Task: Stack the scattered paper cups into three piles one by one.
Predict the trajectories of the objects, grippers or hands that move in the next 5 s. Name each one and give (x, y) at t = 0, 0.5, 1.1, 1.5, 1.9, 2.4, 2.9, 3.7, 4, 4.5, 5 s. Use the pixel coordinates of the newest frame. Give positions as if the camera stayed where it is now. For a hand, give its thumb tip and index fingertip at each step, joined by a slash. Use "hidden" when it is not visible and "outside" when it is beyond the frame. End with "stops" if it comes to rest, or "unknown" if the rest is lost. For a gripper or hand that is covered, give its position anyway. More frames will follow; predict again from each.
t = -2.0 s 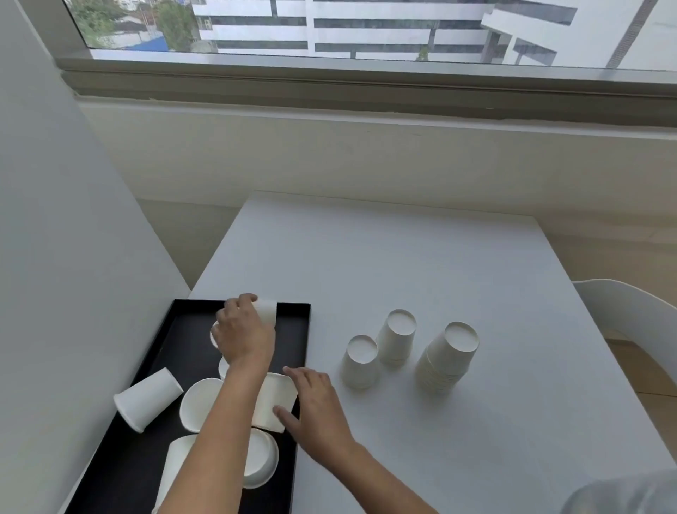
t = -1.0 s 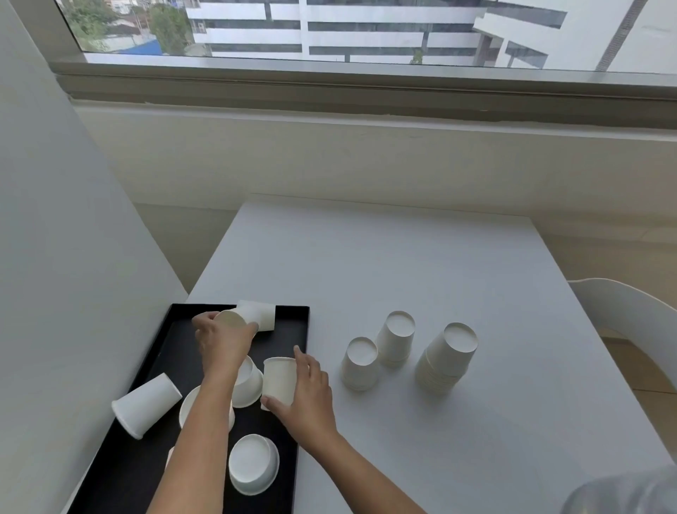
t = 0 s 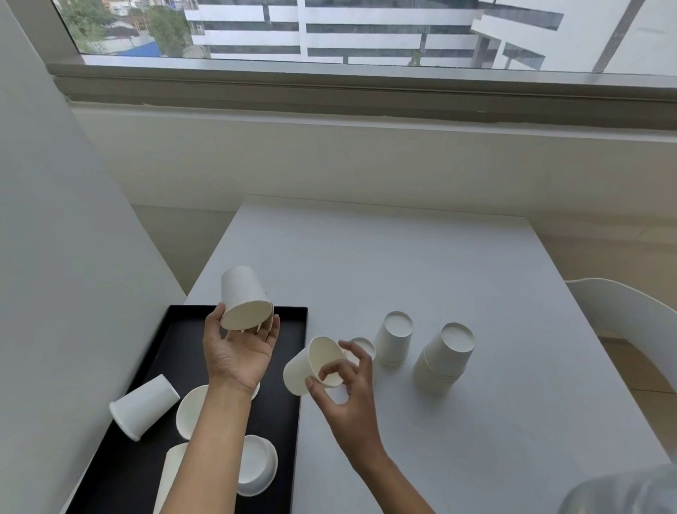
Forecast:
white paper cup: (245, 298) (318, 326) (360, 367) hidden hidden hidden hidden hidden hidden hidden hidden
white paper cup: (313, 366) (370, 343) (371, 334) (346, 358) hidden hidden hidden hidden hidden hidden hidden
short stack of white paper cups: (362, 351) (362, 351) hidden hidden hidden (395, 298) (402, 330) hidden hidden hidden hidden
white paper cup: (255, 389) (255, 389) (255, 389) (255, 389) (255, 389) (255, 389) (255, 389) (245, 404) (252, 388) (356, 419) hidden
white paper cup: (256, 464) (256, 464) (256, 464) (256, 464) (256, 464) (256, 464) (256, 464) (242, 485) (251, 473) (384, 390) (362, 411)
left hand: (232, 301)/(253, 296) (338, 343)/(316, 308) (379, 382)/(368, 348) (373, 373)/(363, 357) (376, 369)/(370, 358) (405, 321)/(375, 284) (394, 358)/(376, 324) (256, 381)/(237, 355) (272, 363)/(242, 337) (360, 414)/(352, 352) (299, 379)/(308, 354)
right hand: (307, 380)/(318, 381) (390, 341)/(393, 333) (362, 340)/(370, 308) (348, 352)/(348, 331) (345, 339)/(344, 324) (395, 399)/(392, 388) (393, 417)/(389, 404) (234, 511)/(250, 422) (242, 485)/(256, 423) (366, 391)/(409, 358) (351, 424)/(367, 378)

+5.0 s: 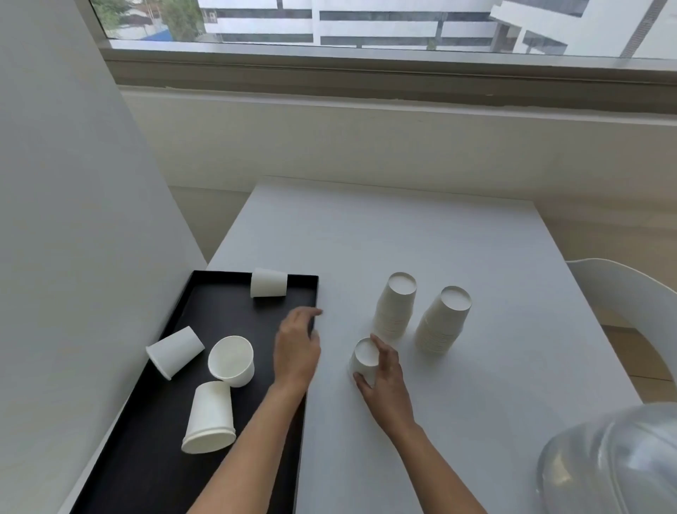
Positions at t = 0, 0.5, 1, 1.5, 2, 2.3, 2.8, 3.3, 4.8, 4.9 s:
white paper cup: (232, 360) (245, 351) (269, 332) (245, 319) (187, 314) (189, 332) (247, 334) (337, 316) hidden hidden
white paper cup: (175, 352) (175, 352) (175, 352) (175, 352) (180, 347) (183, 345) (189, 340) (227, 316) hidden hidden
left hand: (311, 331)/(319, 310) (264, 360)/(225, 335) (265, 312)/(264, 323) (240, 301)/(247, 314) (181, 298)/(195, 318) (188, 319)/(194, 325) (189, 340)/(178, 319) (245, 318)/(222, 292) (302, 340)/(299, 312) (253, 333)/(247, 309)
right hand: (356, 373)/(372, 334) (369, 399)/(400, 359) (306, 400)/(307, 387) (185, 441)/(231, 390) (164, 429)/(212, 381) (222, 354)/(227, 345) (234, 327)/(269, 321) (316, 317)/(362, 298) (352, 386)/(375, 351) (352, 388)/(374, 352)

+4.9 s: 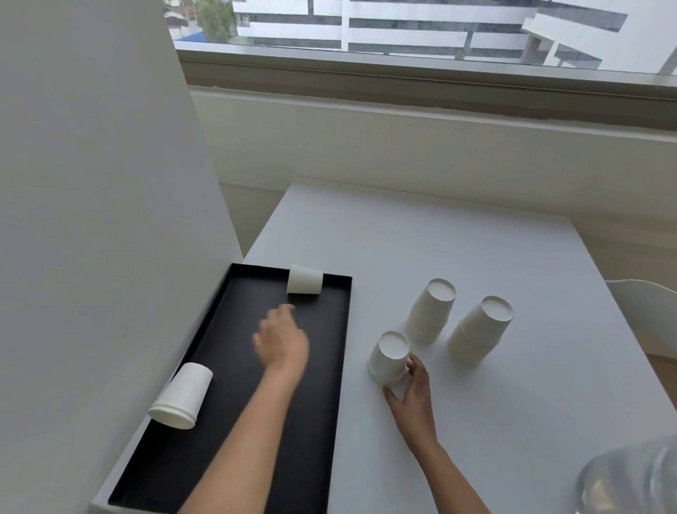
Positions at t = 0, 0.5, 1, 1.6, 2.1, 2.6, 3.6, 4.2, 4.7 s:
nested white paper cups: (181, 395) (175, 399) (294, 324) (374, 318) (386, 334) hidden hidden hidden hidden
white paper cup: (305, 281) (305, 281) (305, 281) (305, 281) (305, 281) (308, 278) (383, 310) (381, 325) (372, 335)
left hand: (292, 327)/(287, 303) (200, 385)/(183, 363) (301, 306)/(273, 294) (385, 321)/(364, 290) (397, 351)/(386, 313) (306, 298)/(313, 265) (399, 320)/(385, 284) (396, 335)/(378, 299) (376, 349)/(340, 309)
right hand: (385, 390)/(408, 356) (379, 384)/(406, 353) (370, 374)/(399, 344) (368, 362)/(391, 334) (369, 366)/(388, 339) (370, 369)/(385, 337) (368, 374)/(386, 335) (372, 369)/(389, 337) (396, 382)/(398, 357)

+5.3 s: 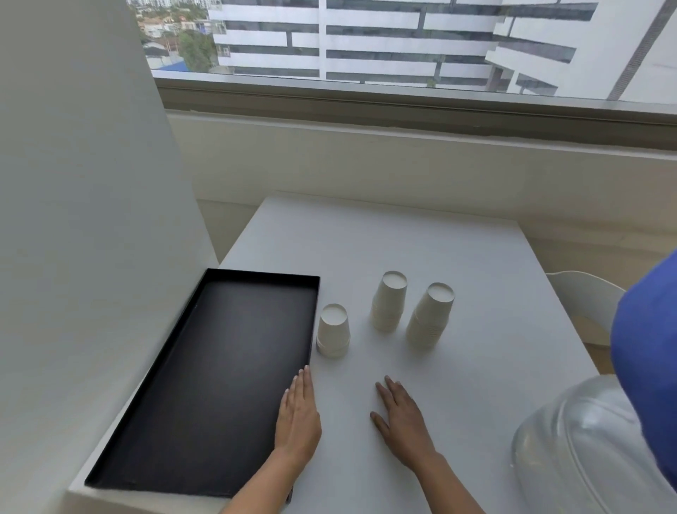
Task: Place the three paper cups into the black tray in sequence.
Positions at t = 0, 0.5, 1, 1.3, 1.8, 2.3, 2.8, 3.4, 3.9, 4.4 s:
white paper cup: hidden outside outside outside outside outside (437, 426) (334, 305) (336, 321) hidden
stack of white paper cups: (333, 330) (333, 330) (333, 330) (333, 330) (333, 330) (333, 330) (333, 330) hidden hidden (346, 323)
left hand: (304, 404)/(300, 365) (294, 450)/(294, 406) outside/(290, 461) outside/(348, 487) outside outside (489, 492)/(448, 431) (352, 325)/(321, 293) (350, 336)/(326, 308) (362, 344)/(337, 315)
right hand: (374, 407)/(379, 377) (381, 464)/(390, 428) outside/(408, 509) outside outside outside (498, 510)/(497, 468) (399, 410)/(412, 385) (390, 385)/(404, 360) (411, 342)/(448, 338)

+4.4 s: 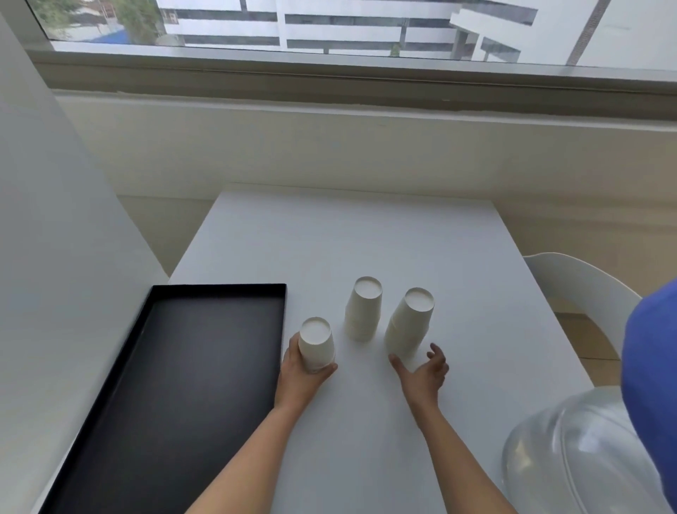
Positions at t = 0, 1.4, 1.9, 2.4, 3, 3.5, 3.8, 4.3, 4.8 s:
stack of white paper cups: (409, 322) (387, 350) (342, 341) (318, 315) (310, 310) (270, 294) (260, 285) (204, 285) (197, 280)
stack of white paper cups: (316, 343) (275, 316) (197, 310) (173, 295) (157, 289) (149, 285) stops
left hand: (336, 366)/(306, 334) (299, 333)/(263, 310) (221, 329)/(189, 310) (200, 314)/(172, 300) (161, 321)/(142, 311) (288, 323)/(264, 285) (284, 312)/(259, 280) (228, 303)/(198, 287) (218, 300)/(187, 287)
right hand: (390, 357)/(429, 346) (363, 375)/(397, 349) (319, 368)/(357, 341) (295, 339)/(330, 314) (288, 334)/(322, 311) (256, 323)/(288, 290) (265, 328)/(285, 288) (341, 300)/(371, 272) (345, 306)/(387, 286)

